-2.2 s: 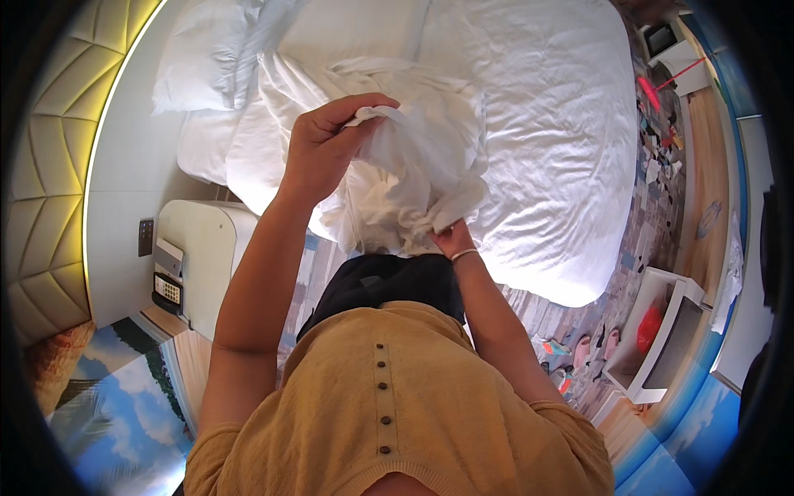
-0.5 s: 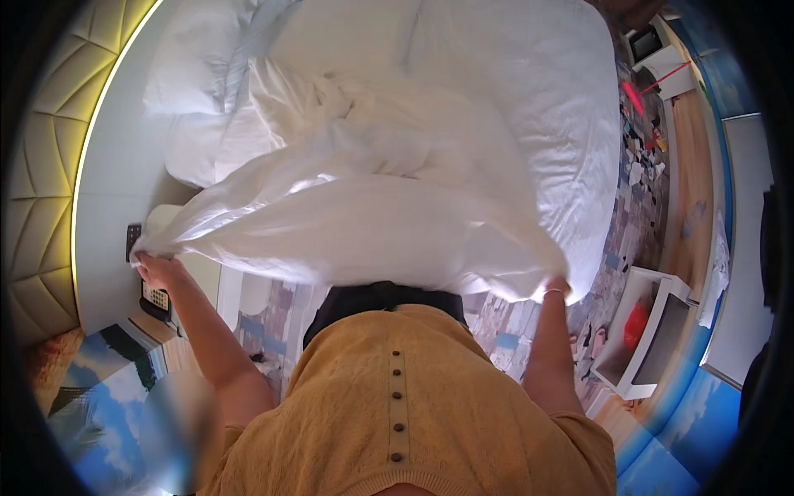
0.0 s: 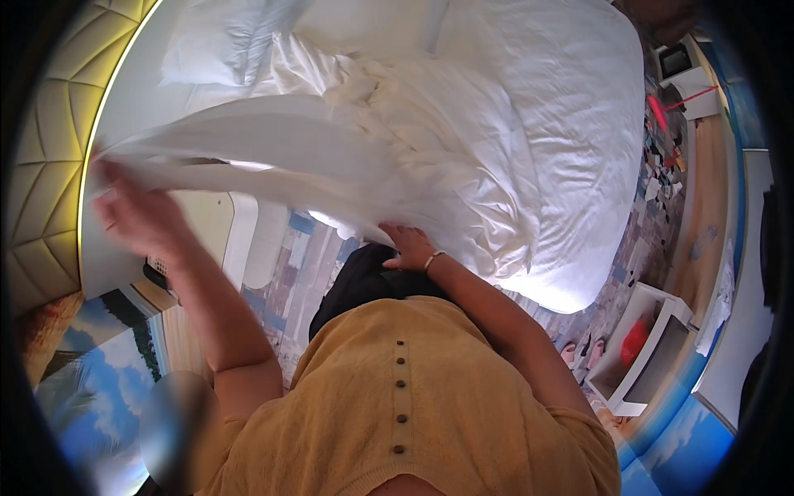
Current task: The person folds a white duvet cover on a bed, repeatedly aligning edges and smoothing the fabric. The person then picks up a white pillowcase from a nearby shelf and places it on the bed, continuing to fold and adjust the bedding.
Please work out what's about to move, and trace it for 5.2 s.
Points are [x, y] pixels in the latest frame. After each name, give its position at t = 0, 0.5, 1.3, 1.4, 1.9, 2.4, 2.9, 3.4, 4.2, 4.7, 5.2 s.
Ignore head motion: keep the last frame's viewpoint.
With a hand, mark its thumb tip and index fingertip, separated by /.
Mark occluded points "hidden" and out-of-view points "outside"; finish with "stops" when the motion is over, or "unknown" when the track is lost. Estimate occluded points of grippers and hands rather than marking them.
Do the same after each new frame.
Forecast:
white duvet cover: [391, 143] [356, 164] [346, 136] [347, 135] [331, 149] [379, 136] [378, 152] [356, 128] [345, 126] [353, 124] [355, 134]
left hand: [121, 164]/[120, 146] [115, 204]/[116, 189] [143, 207]/[144, 192] [142, 210]/[142, 196] [162, 228]/[165, 219] [261, 173]/[264, 169] [282, 173]/[292, 162] [309, 177]/[318, 164] [370, 167]/[369, 158] [383, 175]/[388, 168] [400, 200]/[401, 187]
right hand: [386, 260]/[384, 230] [396, 249]/[399, 260] [433, 162]/[434, 144] [419, 162]/[425, 145] [477, 176]/[482, 169] [583, 149]/[590, 140] [539, 222]/[548, 216] [356, 205]/[354, 182] [386, 164]/[372, 170] [395, 157]/[385, 172] [406, 180]/[394, 176]

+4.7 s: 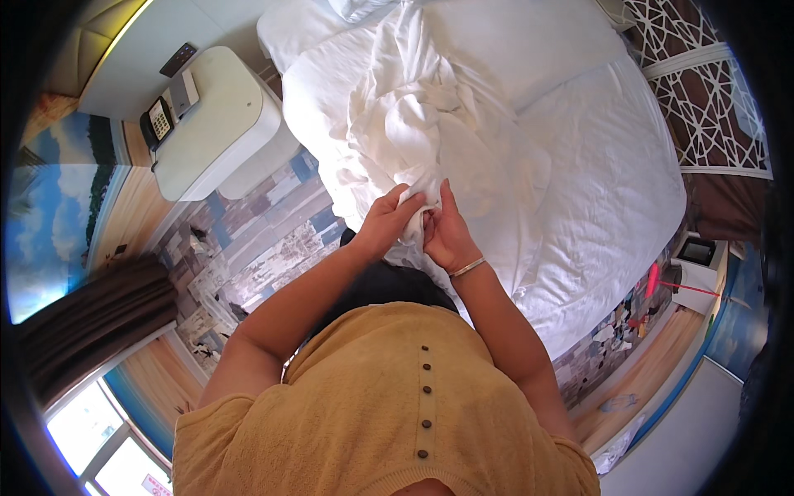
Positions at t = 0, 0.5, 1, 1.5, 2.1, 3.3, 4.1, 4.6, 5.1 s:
white duvet cover: [428, 136] [424, 146] [432, 145] [443, 144] [446, 142] [457, 190] [485, 274] [534, 332] [540, 332]
left hand: [422, 199]/[428, 195] [422, 230]/[429, 219] [420, 224]/[422, 210] [426, 210]/[426, 182] [429, 207]/[434, 181] [372, 132]/[379, 135] [436, 339]/[453, 323] [541, 355]/[546, 348] [558, 416]/[565, 406]
right hand: [438, 188]/[421, 194] [434, 213]/[426, 202] [440, 198]/[437, 194] [435, 197]/[422, 196] [436, 199]/[428, 193] [424, 272]/[426, 267] [493, 355]/[500, 344] [523, 382]/[533, 372] [575, 419]/[572, 402]

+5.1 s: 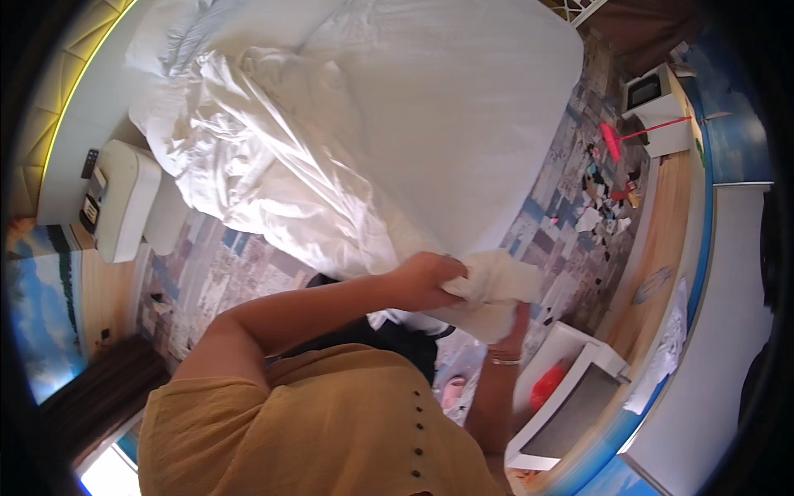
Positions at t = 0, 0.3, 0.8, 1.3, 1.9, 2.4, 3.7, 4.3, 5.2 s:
white duvet cover: [316, 180] [415, 229] [513, 268] [572, 161] [591, 70] [582, 31] outside [531, 40] outside
left hand: [457, 298]/[464, 277] [505, 274]/[510, 256] [572, 237]/[575, 228] [581, 80]/[579, 74] [576, 22]/[574, 16] outside outside [596, 86]/[592, 89] outside
right hand: [519, 299]/[502, 277] [477, 335]/[472, 318] [586, 303]/[575, 299] [606, 201]/[604, 190] [614, 117]/[609, 115] [605, 51]/[598, 55] [574, 12]/[572, 14] [590, 40]/[583, 39] outside

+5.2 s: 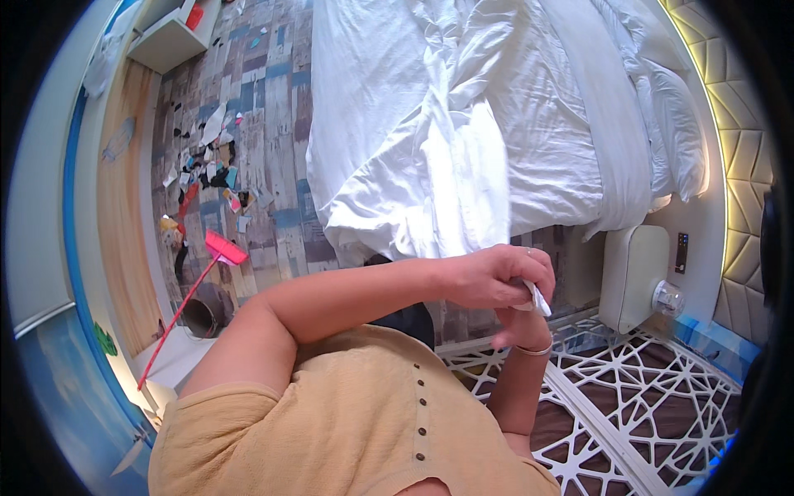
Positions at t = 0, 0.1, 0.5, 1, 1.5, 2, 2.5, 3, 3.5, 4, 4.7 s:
white duvet cover: [434, 161] [425, 176] [407, 193] [457, 193] [492, 173] [479, 154] [512, 128] [567, 116] [563, 109] [534, 103] [500, 93]
left hand: [525, 302]/[540, 303] [524, 310]/[545, 304] [497, 330]/[516, 315] [536, 290]/[553, 259] [469, 268]/[464, 262] [453, 225]/[445, 222] [490, 169]/[485, 168] [619, 230]/[609, 229] [609, 194]/[597, 196] [560, 141]/[552, 134] [477, 144]/[474, 145]
right hand: [513, 344]/[506, 257] [544, 344]/[512, 262] [553, 292]/[491, 290] [563, 255]/[547, 241] [606, 269]/[602, 259] [519, 302]/[507, 294] [579, 289]/[569, 290] [593, 152]/[565, 163] [595, 185]/[590, 181] [573, 210]/[567, 206] [543, 208]/[535, 216]

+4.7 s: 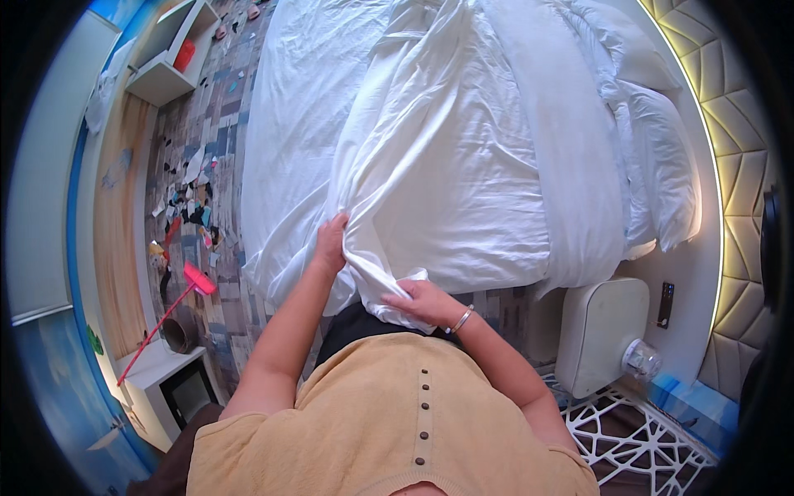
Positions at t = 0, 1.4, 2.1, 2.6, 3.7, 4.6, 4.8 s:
white duvet cover: [366, 161] [405, 154] [396, 161] [412, 152] [406, 166] [396, 175] [401, 174]
left hand: [346, 218]/[352, 216] [403, 173]/[403, 171] [253, 97]/[254, 92] [402, 178]/[399, 187] [421, 251]/[429, 229] [412, 232]/[414, 236] [414, 230]/[416, 233]
right hand: [392, 293]/[397, 297] [435, 244]/[429, 239] [465, 245]/[470, 245] [402, 257]/[405, 254] [437, 223]/[433, 230] [422, 228]/[414, 230] [430, 233]/[422, 234]

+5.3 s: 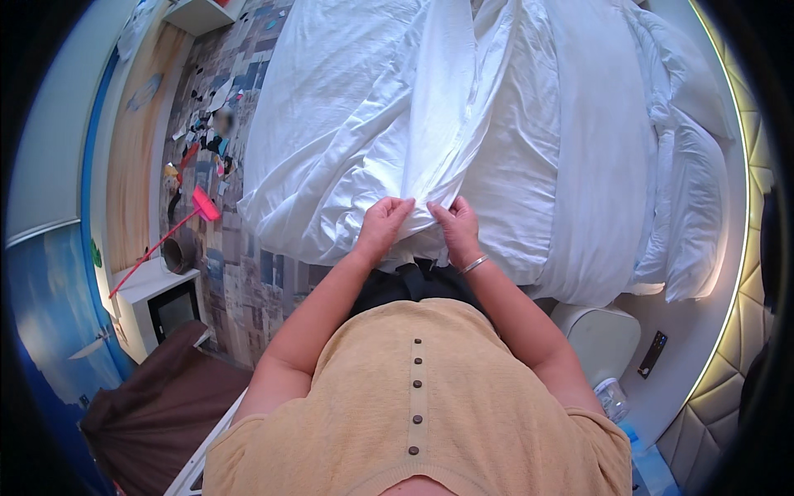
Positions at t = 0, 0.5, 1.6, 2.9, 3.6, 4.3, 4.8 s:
white duvet cover: [409, 143] [411, 132] [417, 134] [425, 128] [438, 113] [449, 89] [414, 91]
left hand: [412, 203]/[410, 211] [419, 200]/[417, 209] [420, 212]/[409, 199] [429, 200]/[429, 195] [452, 182]/[432, 184] [453, 152]/[443, 148] [353, 164]/[341, 158]
right hand: [433, 201]/[434, 200] [451, 190]/[445, 195] [445, 206]/[447, 208] [444, 193]/[435, 196] [435, 198]/[438, 197] [420, 203]/[426, 202] [360, 236]/[364, 234]

